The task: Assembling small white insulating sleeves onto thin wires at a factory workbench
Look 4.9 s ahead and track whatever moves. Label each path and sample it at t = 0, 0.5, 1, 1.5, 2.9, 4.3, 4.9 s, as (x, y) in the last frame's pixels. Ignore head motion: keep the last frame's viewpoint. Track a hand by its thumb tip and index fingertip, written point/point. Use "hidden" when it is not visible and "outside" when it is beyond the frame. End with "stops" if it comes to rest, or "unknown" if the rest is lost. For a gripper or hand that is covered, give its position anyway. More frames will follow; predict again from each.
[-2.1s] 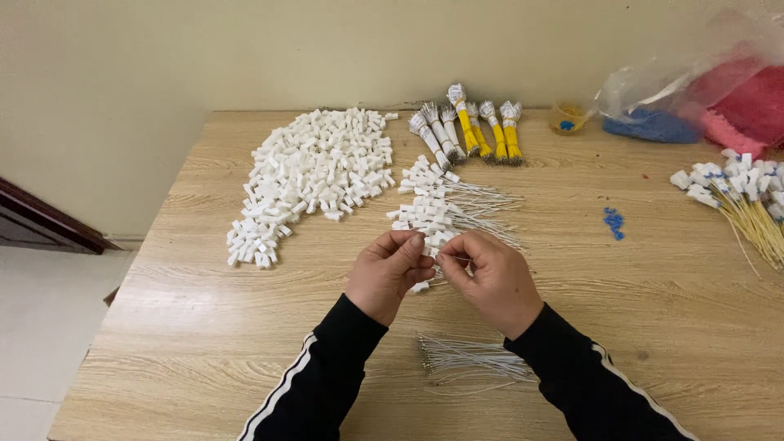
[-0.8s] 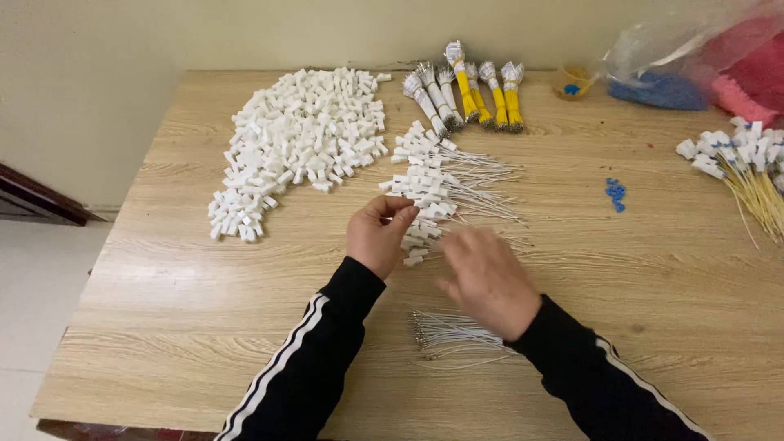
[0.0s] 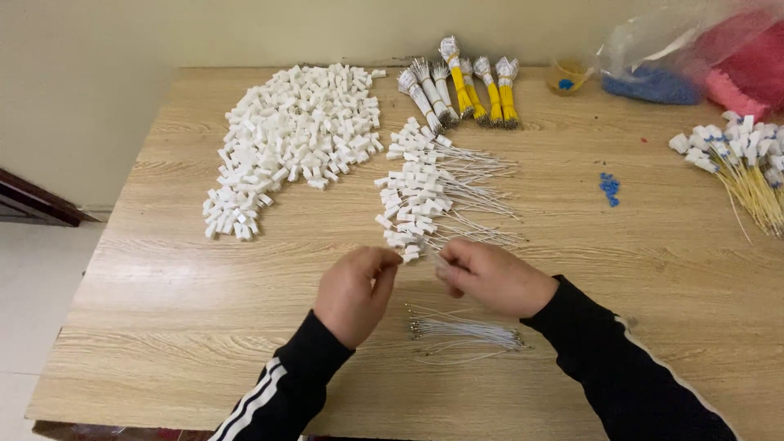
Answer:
small bunch of thin white wires: (446, 261) (448, 253) (458, 226) (456, 219) (444, 220) (443, 217) (453, 210)
left hand: (394, 266)/(398, 261) (410, 218)/(420, 199) (327, 194)/(297, 172) (332, 187)/(317, 174) (409, 217)/(419, 209) (343, 178)/(334, 165) (322, 187)/(314, 170)
right hand: (437, 270)/(442, 277) (429, 262)/(431, 266) (439, 230)/(449, 242) (438, 224)/(442, 232) (433, 227)/(436, 222) (437, 224)/(435, 225) (444, 214)/(434, 209)

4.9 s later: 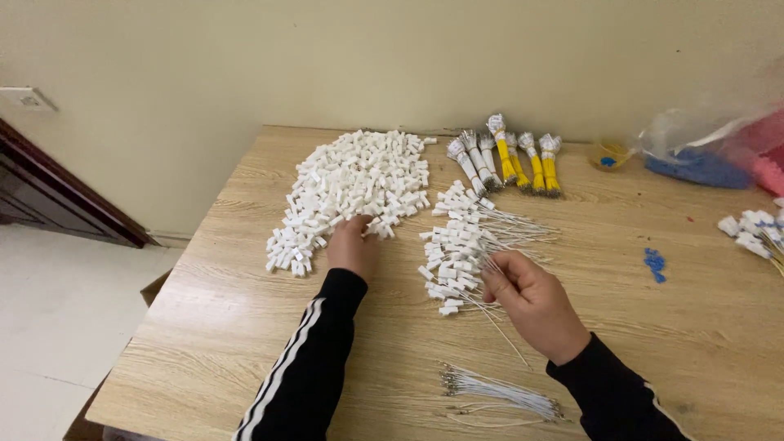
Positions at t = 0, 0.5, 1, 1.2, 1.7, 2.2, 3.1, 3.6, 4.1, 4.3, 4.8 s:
small white insulating sleeve: hidden hidden hidden hidden hidden hidden hidden hidden hidden (428, 253) (469, 280)
left hand: (374, 236)/(369, 221) (465, 280)/(464, 266) (468, 281)/(472, 280) (469, 283)/(471, 278) (453, 278)/(451, 257) (456, 277)/(452, 256) (462, 283)/(458, 270) (413, 250)/(396, 231) (389, 244)/(386, 232) (428, 259)/(431, 247) (462, 277)/(463, 271)
right hand: (491, 273)/(481, 268) (487, 282)/(480, 282) (488, 277)/(485, 278) (483, 284)/(483, 278) (489, 288)/(487, 283) (487, 286)/(486, 288) (485, 280)/(488, 285) (487, 282)/(486, 288) (492, 283)/(488, 278) (490, 276)/(482, 274) (486, 279)/(476, 274)

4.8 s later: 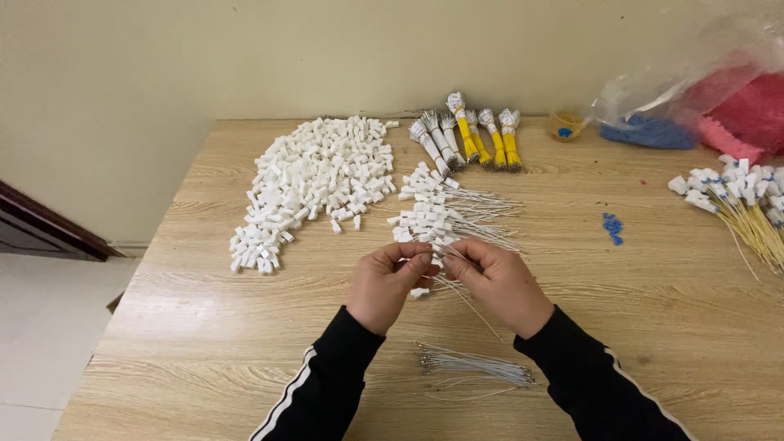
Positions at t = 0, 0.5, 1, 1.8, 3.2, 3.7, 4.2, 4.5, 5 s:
left hand: (428, 257)/(429, 251) (422, 259)/(418, 241) (419, 260)/(420, 246) (424, 265)/(425, 258) (418, 242)/(422, 232) (414, 240)/(421, 246) (416, 237)/(417, 256) (424, 241)/(420, 261) (423, 236)/(417, 248)
right hand: (449, 257)/(440, 252) (456, 262)/(452, 258) (449, 265)/(452, 262) (446, 268)/(446, 271) (454, 254)/(452, 252) (451, 259)/(453, 258) (444, 260)/(444, 262) (440, 263)/(444, 271) (443, 259)/(444, 258)

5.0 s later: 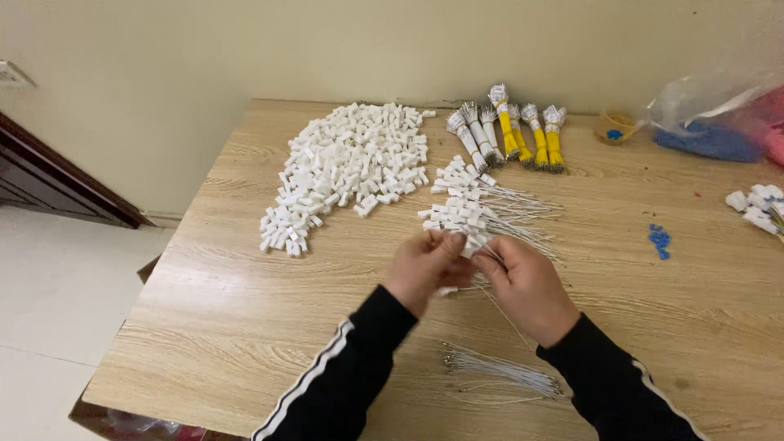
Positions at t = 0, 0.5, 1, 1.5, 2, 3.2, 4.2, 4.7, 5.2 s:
small bunch of thin white wires: (488, 252) (496, 240) (507, 253) (505, 259) (501, 260) (500, 260) (499, 243) (492, 260) (497, 259)
small white insulating sleeve: hidden hidden (423, 228) (473, 254) (467, 258) (465, 260) hidden hidden hidden
left hand: (461, 233)/(453, 245) (370, 211)/(355, 208) (432, 242)/(423, 219) (467, 265)/(468, 247) (457, 263)/(460, 249) (461, 264)/(457, 243) (374, 216)/(374, 209) (454, 256)/(455, 239) (464, 258)/(465, 256)
right hand: (480, 259)/(481, 258) (495, 255)/(485, 237) (490, 255)/(484, 247) (489, 267)/(486, 264) (490, 266)/(488, 269) (492, 269)/(488, 269) (496, 251)/(488, 250) (487, 261)/(476, 253) (488, 260)/(481, 254)

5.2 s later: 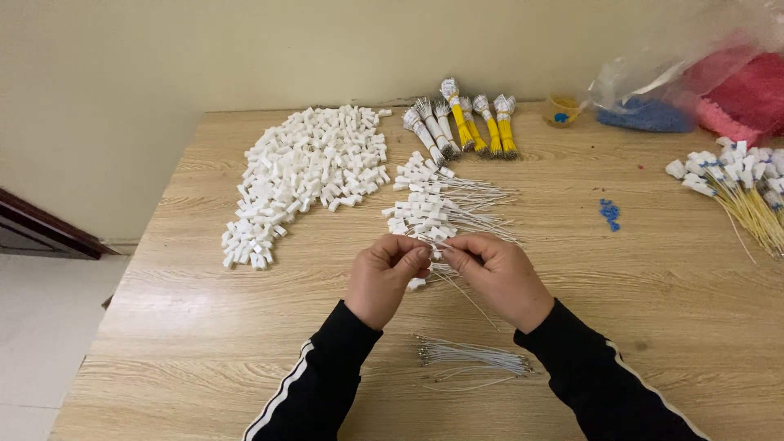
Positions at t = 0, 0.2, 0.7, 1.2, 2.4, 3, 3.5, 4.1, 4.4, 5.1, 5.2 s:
small bunch of thin white wires: (453, 249) (456, 251) (459, 249) (457, 251) (444, 250) (459, 233) (457, 243) (459, 244) (462, 253) stops
small white insulating sleeve: hidden hidden hidden hidden hidden hidden (424, 241) (433, 251) (438, 254) (425, 248) (424, 248)
left hand: (425, 251)/(426, 248) (430, 254)/(429, 250) (413, 253)/(415, 235) (417, 255)/(416, 235) (418, 255)/(416, 241) (357, 211)/(353, 207) (419, 246)/(422, 234) (427, 250)/(432, 255) (431, 252)/(436, 252) (412, 242)/(419, 233) (412, 242)/(419, 233)
right hand: (445, 250)/(438, 245) (445, 259)/(442, 248) (447, 259)/(448, 247) (444, 258)/(447, 251) (434, 253)/(435, 253) (457, 238)/(449, 234) (457, 243)/(450, 246) (459, 241)/(454, 243) (448, 256)/(448, 248) (446, 257)/(452, 255) (445, 256)/(451, 255)

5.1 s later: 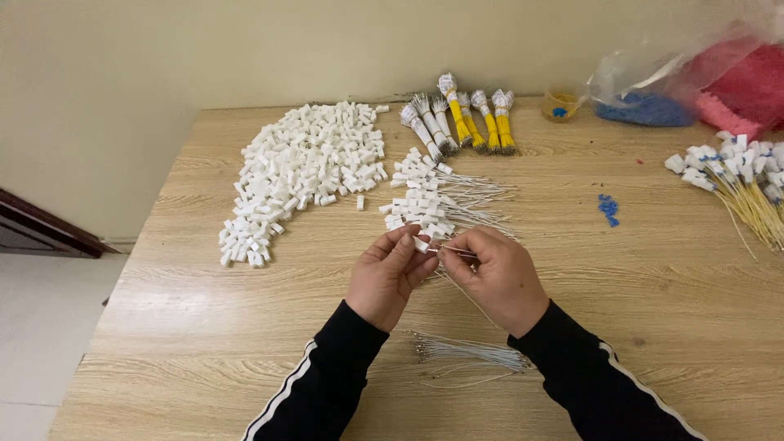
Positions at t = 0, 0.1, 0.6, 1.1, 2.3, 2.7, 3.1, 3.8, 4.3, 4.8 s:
small bunch of thin white wires: (458, 251) (457, 251) (453, 253) (447, 246) (449, 236) (456, 222) (448, 239) (455, 242) (452, 247) (450, 248)
small white insulating sleeve: hidden hidden hidden hidden hidden hidden (415, 226) (427, 237) (424, 241) (426, 244)
left hand: (408, 239)/(416, 230) (408, 240)/(416, 230) (414, 244)/(418, 236) (422, 236)/(420, 226) (416, 222)/(412, 214) (367, 199)/(360, 192) (408, 229)/(414, 216) (418, 240)/(424, 232) (408, 231)/(417, 237) (412, 231)/(419, 242)
right hand: (442, 254)/(448, 252) (441, 253)/(447, 252) (437, 253)/(440, 251) (437, 252)/(438, 250) (445, 242)/(442, 244) (450, 229)/(452, 223) (441, 245)/(446, 246) (452, 243)/(448, 243) (445, 246)/(448, 246) (436, 247)/(442, 250)

